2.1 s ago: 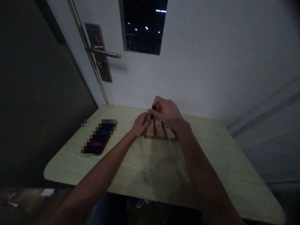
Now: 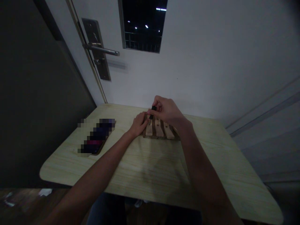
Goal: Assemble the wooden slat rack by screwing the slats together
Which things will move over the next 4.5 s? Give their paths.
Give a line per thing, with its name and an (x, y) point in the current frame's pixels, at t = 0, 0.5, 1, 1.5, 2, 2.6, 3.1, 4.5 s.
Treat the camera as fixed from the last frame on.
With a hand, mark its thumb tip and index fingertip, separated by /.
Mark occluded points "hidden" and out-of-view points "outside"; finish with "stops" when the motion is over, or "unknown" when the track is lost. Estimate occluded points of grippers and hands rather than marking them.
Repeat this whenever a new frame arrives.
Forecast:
right hand: (148, 112)/(154, 110) (151, 107)/(150, 106) (155, 106)/(151, 105) (154, 108)/(156, 108) (152, 110)/(151, 108) (150, 110)/(151, 110) (151, 110)/(151, 109) (157, 109)/(152, 106)

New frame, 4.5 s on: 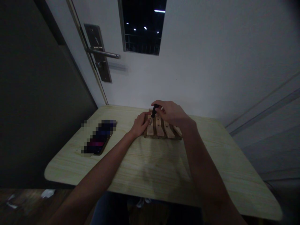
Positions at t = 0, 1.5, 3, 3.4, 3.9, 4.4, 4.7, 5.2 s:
right hand: (157, 109)/(152, 106) (150, 113)/(151, 113) (151, 111)/(151, 111) (154, 112)/(152, 111) (149, 111)/(148, 110) (154, 110)/(153, 111) (151, 109)/(153, 110) (151, 109)/(152, 110)

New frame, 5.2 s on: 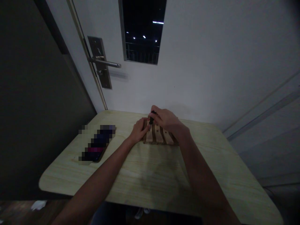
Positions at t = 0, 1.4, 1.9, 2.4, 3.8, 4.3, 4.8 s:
right hand: (150, 115)/(151, 116) (149, 115)/(148, 115) (151, 117)/(147, 112) (153, 116)/(145, 110) (153, 115)/(149, 112) (149, 116)/(148, 115) (153, 117)/(147, 112)

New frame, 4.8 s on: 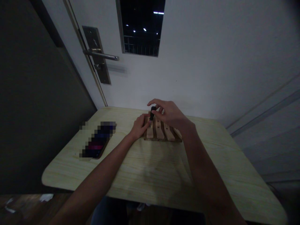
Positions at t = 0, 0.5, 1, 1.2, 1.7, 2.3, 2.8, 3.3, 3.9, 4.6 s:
right hand: (154, 113)/(147, 107) (148, 113)/(151, 111) (155, 110)/(150, 110) (150, 112)/(154, 114) (151, 110)/(147, 110) (149, 111)/(154, 112) (149, 110)/(153, 116) (152, 113)/(150, 112) (155, 112)/(155, 112) (155, 111)/(150, 109)

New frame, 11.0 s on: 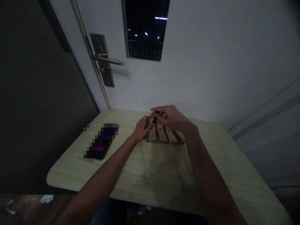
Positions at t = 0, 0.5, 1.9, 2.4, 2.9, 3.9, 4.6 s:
right hand: (155, 115)/(149, 112) (155, 115)/(156, 113) (153, 114)/(152, 114) (154, 113)/(157, 113) (157, 112)/(153, 111) (152, 115)/(158, 116) (155, 114)/(154, 113)

